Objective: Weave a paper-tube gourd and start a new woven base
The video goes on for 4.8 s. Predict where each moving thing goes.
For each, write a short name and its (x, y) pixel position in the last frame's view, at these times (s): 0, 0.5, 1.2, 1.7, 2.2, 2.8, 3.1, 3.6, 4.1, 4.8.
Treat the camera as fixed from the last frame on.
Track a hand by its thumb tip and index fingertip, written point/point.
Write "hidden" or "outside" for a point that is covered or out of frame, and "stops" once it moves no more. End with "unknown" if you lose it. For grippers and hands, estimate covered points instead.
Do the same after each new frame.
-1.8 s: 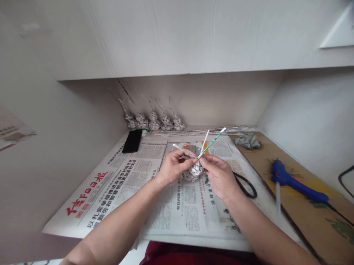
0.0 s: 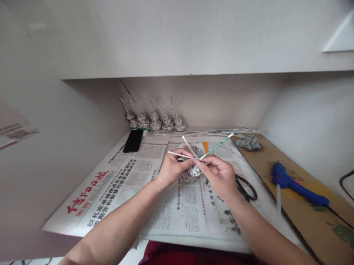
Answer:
left hand: (198, 161)/(194, 160) (199, 160)/(194, 161) (200, 161)/(194, 162) (200, 161)/(195, 162) (200, 161)/(196, 161) (198, 163)/(199, 165) (201, 165)/(196, 157) (201, 162)/(196, 161) (204, 166)/(197, 163) (204, 167)/(196, 165)

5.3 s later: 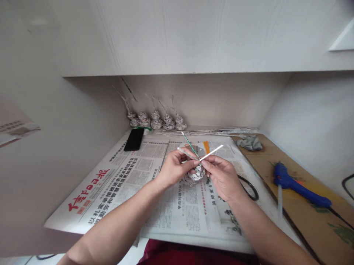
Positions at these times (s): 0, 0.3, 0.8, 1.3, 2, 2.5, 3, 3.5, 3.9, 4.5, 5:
woven newspaper gourd with three loose tube ends: (195, 174) (195, 174) (195, 174) (194, 164) (188, 146) (192, 146) (197, 165) (196, 169) (196, 171) stops
left hand: (204, 163)/(197, 162) (203, 162)/(197, 161) (201, 160)/(196, 161) (200, 162)/(195, 162) (194, 165)/(197, 167) (193, 166)/(197, 168) (196, 158)/(191, 158) (198, 158)/(192, 158) (200, 159)/(193, 160) stops
right hand: (203, 162)/(203, 160) (201, 162)/(200, 158) (201, 162)/(203, 162) (201, 163)/(203, 161) (203, 161)/(206, 165) (204, 163)/(207, 168) (207, 161)/(204, 158) (206, 161)/(205, 164) (201, 162)/(203, 160) (202, 163)/(203, 162) (202, 164)/(201, 154)

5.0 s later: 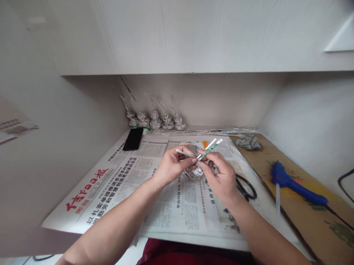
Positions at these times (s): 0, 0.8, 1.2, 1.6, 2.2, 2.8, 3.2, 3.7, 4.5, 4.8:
right hand: (201, 163)/(200, 153) (201, 161)/(205, 155) (203, 162)/(203, 153) (204, 161)/(203, 154) (203, 161)/(204, 157) (202, 159)/(201, 156) (202, 160)/(204, 160) stops

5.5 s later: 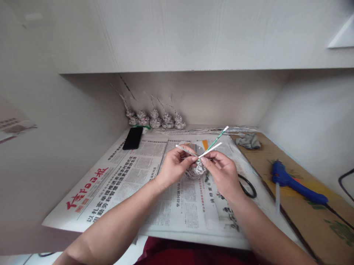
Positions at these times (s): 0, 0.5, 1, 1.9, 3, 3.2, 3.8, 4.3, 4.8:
woven newspaper gourd with three loose tube ends: (196, 169) (197, 169) (195, 162) (194, 161) (193, 170) (191, 173) (191, 186) (195, 192) (193, 187)
left hand: (200, 157)/(195, 156) (200, 158)/(195, 157) (194, 153)/(191, 154) (194, 153)/(191, 153) (199, 158)/(191, 155) (199, 159)/(192, 153) (197, 159)/(199, 158) (195, 164)/(202, 162) (199, 158)/(195, 152)
right hand: (202, 158)/(202, 158) (202, 159)/(203, 159) (204, 157)/(204, 156) (201, 161)/(200, 154) (199, 162)/(199, 159) (198, 162)/(199, 162) stops

